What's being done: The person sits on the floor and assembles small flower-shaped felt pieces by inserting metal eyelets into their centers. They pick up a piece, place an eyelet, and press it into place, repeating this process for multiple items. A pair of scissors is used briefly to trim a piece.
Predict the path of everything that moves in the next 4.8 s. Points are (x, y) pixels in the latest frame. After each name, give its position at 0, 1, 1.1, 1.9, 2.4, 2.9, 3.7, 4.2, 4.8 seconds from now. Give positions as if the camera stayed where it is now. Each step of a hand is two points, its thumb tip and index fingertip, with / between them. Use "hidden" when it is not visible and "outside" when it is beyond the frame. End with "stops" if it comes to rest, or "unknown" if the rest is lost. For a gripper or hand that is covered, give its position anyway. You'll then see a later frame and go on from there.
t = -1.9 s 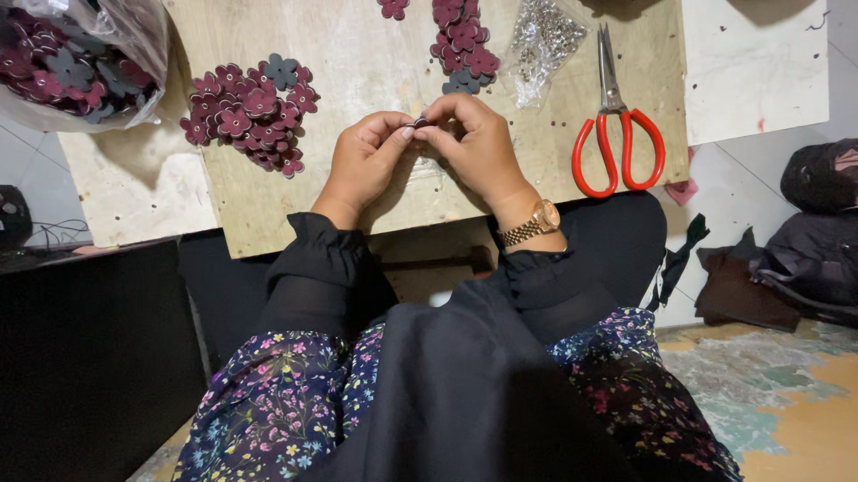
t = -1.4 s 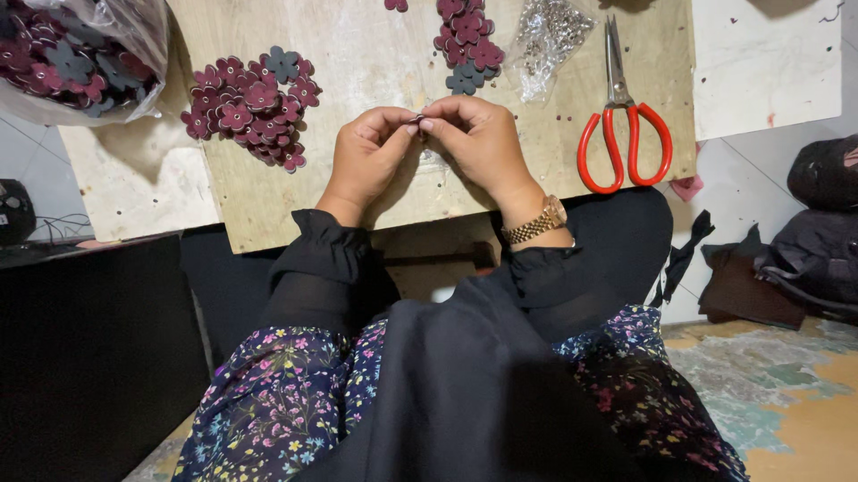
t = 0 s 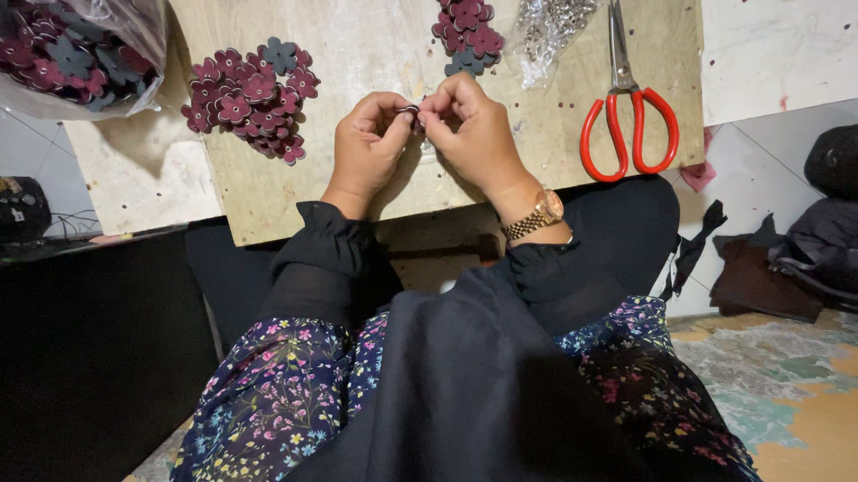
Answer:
maroon felt flower piece: hidden hidden hidden hidden hidden (459, 78) (423, 94) (421, 96) (425, 104)
left hand: (407, 116)/(408, 109) (404, 120)/(407, 108) (406, 122)/(410, 109) (293, 63)/(279, 37) (488, 77)/(477, 49) (451, 79)/(447, 67) (421, 110)/(425, 100) (419, 111)/(424, 102) (423, 116)/(424, 109)
right hand: (422, 112)/(437, 103) (462, 83)/(454, 48) (465, 78)/(455, 52) (476, 65)/(475, 56) (522, 40)/(531, 28) (490, 53)/(499, 42) (437, 104)/(435, 91) (435, 108)/(435, 95) (437, 104)/(444, 88)

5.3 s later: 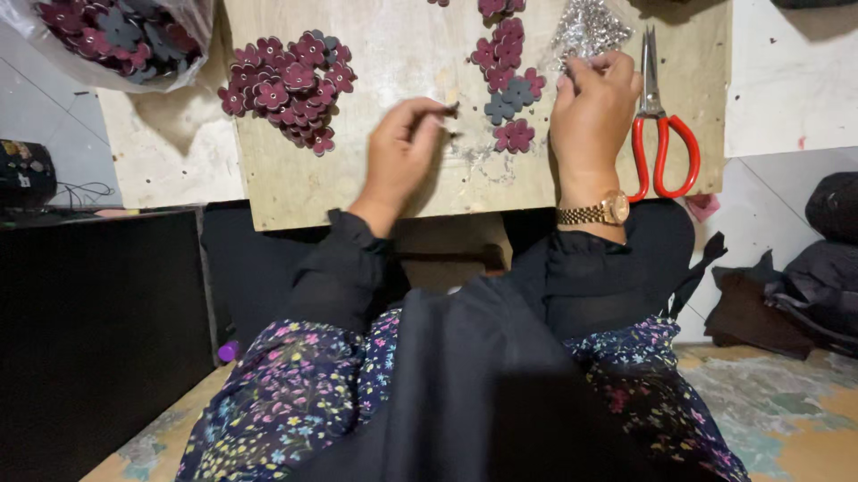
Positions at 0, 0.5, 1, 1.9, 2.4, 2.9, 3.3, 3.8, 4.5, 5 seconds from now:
maroon felt flower piece: (446, 108) (308, 82) hidden hidden hidden hidden hidden hidden hidden hidden
maroon felt flower piece: (499, 110) (499, 110) (504, 108) (513, 105) (487, 116) (460, 127) (451, 123) (445, 130) stops
left hand: (431, 114)/(434, 107) (330, 91)/(304, 59) (529, 118)/(535, 86) (516, 116)/(516, 91) (487, 126)/(494, 101) (458, 139)/(457, 126) (443, 136)/(439, 105) (436, 137)/(444, 126) (438, 135)/(446, 130) (438, 138)/(448, 136)
right hand: (564, 85)/(567, 64) (557, 80)/(566, 75) (556, 80)/(564, 74) (562, 81)/(570, 81) (550, 103)/(557, 101) (561, 104)/(568, 101) (530, 123)/(535, 120) (459, 144)/(460, 137) (447, 144)/(450, 135) (450, 147)/(454, 141)

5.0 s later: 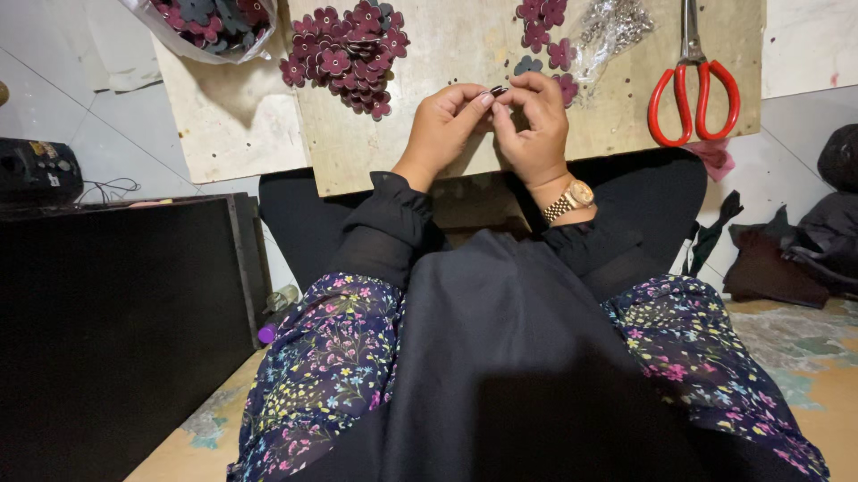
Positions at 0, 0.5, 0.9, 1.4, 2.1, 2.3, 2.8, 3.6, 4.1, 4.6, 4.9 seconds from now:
maroon felt flower piece: (497, 91) (497, 97) (496, 97) (447, 87) hidden hidden hidden hidden hidden hidden hidden
maroon felt flower piece with gray back: (528, 67) (528, 67) (528, 67) (528, 67) (528, 67) (530, 71) (515, 56) (474, 91) (483, 83) (488, 85) (490, 89)
left hand: (485, 99)/(493, 96) (487, 104)/(493, 103) (489, 110)/(492, 101) (440, 94)/(440, 85) (451, 97)/(450, 72) (514, 99)/(520, 67) (503, 68)/(511, 57) (463, 90)/(467, 88) (475, 91)/(480, 83) (478, 95)/(487, 90) (482, 98)/(491, 92)
right hand: (499, 105)/(504, 98) (500, 107)/(509, 101) (501, 104)/(517, 92) (564, 87)/(565, 82) (589, 50)/(596, 33) (590, 49)/(599, 41) (591, 49)/(600, 40) (594, 51)/(600, 44) (503, 98)/(501, 88) stops

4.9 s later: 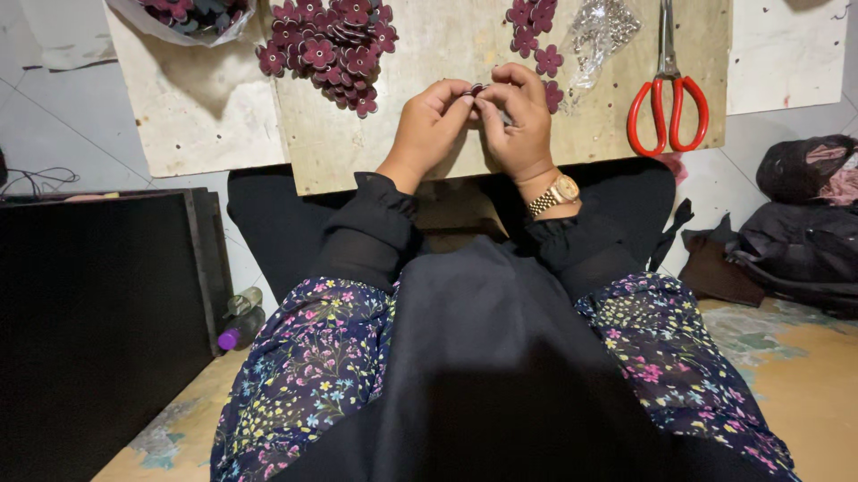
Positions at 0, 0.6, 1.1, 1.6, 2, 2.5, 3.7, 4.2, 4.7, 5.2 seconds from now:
maroon felt flower piece with gray back: (476, 91) (429, 86) (362, 4) stops
maroon felt flower piece: hidden hidden hidden hidden hidden hidden hidden (494, 127) (490, 103) (469, 87)
maroon felt flower piece: hidden hidden hidden hidden hidden outside (407, 83) stops
small bunch of maroon felt flowers: (531, 19) (531, 19) (531, 19) (531, 19) outside outside (466, 107) (458, 85) stops
left hand: (467, 100)/(476, 95) (423, 95)/(423, 86) (372, 64)/(348, 43) (527, 102)/(537, 65) (556, 21)/outside (558, 15)/outside (508, 162)/(510, 133) (492, 138)/(495, 114) (481, 119)/(490, 100) (463, 100)/(458, 72)
right hand: (485, 102)/(486, 95) (540, 81)/(541, 70) (572, 60)/(577, 38) (571, 58)/(584, 44) (572, 57)/(589, 35) (565, 57)/(594, 28) (564, 63)/(569, 48) (552, 71)/(556, 64) (544, 83)/(549, 77) (486, 111)/(488, 96)

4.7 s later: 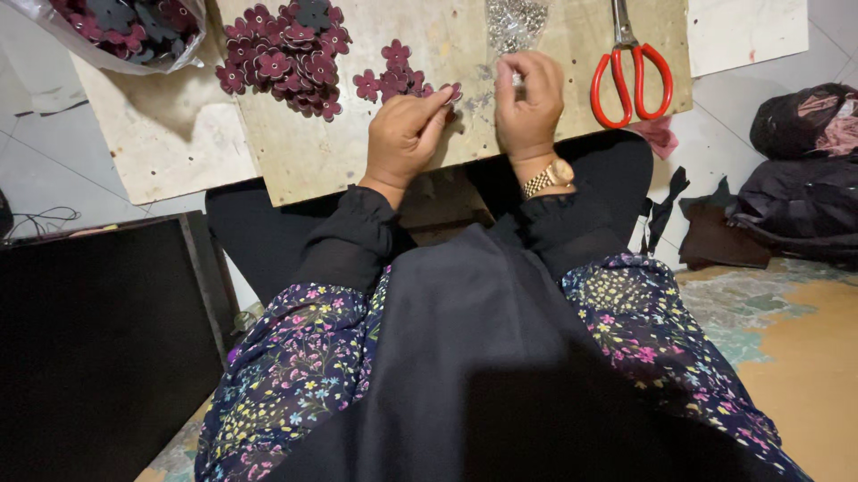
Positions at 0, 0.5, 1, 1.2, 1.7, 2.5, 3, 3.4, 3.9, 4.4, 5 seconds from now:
maroon felt flower piece: (450, 94) (429, 81) (434, 85) (438, 83) (441, 88) (445, 93) (444, 93) (445, 95) (447, 103) (432, 104) (290, 51)
left hand: (444, 111)/(449, 91) (425, 94)/(417, 67) (427, 92)/(425, 84) (432, 95)/(431, 88) (433, 98)/(433, 91) (434, 100)/(435, 90) (434, 100)/(434, 92) (435, 101)/(436, 91) (438, 109)/(438, 98) (429, 110)/(427, 101) (289, 63)/(285, 48)
right hand: (502, 68)/(507, 61) (448, 103)/(446, 88) (444, 108)/(439, 96) (444, 102)/(444, 93) (446, 103)/(447, 96) (448, 104)/(453, 98) (447, 105)/(451, 100) (448, 104)/(454, 93) (465, 99)/(465, 89) (507, 64)/(512, 55) (522, 66)/(522, 54)

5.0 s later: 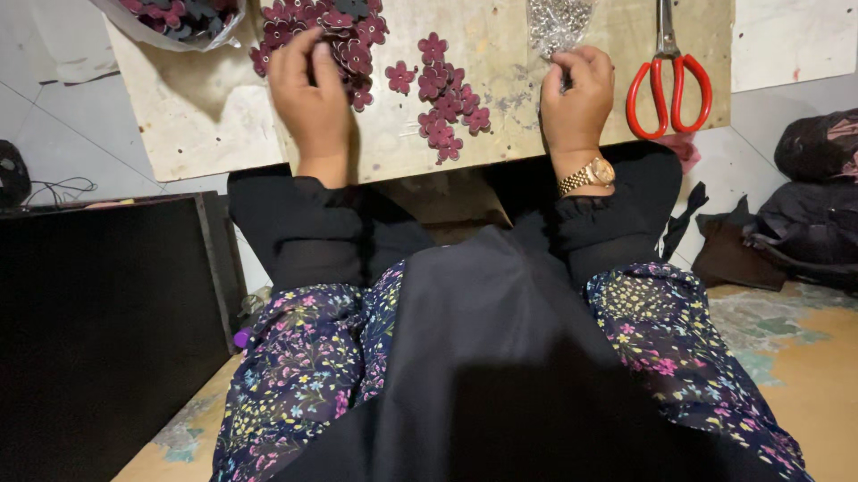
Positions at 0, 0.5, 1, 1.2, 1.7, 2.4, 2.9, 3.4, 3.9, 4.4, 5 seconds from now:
maroon felt flower piece: (399, 76) (405, 74) (407, 76) (415, 87) (434, 94) (441, 101) (443, 97) (442, 96) (445, 99) (446, 99) (431, 97)
left hand: (324, 49)/(321, 35) (400, 83)/(394, 54) (405, 77)/(394, 71) (417, 89)/(406, 69) (434, 99)/(438, 93) (434, 102)/(439, 102) (436, 105)/(441, 99) (437, 107)/(442, 98) (439, 107)/(443, 99) (440, 108)/(445, 102) (431, 102)/(430, 94)
right hand: (556, 69)/(558, 57) (554, 65)/(558, 59) (545, 71)/(551, 67) (512, 86)/(513, 80) (449, 102)/(448, 95) (445, 109)/(453, 108) (451, 103)/(460, 91) (453, 104)/(458, 86) (454, 104)/(457, 98) (455, 104)/(458, 98) (552, 59)/(553, 48)

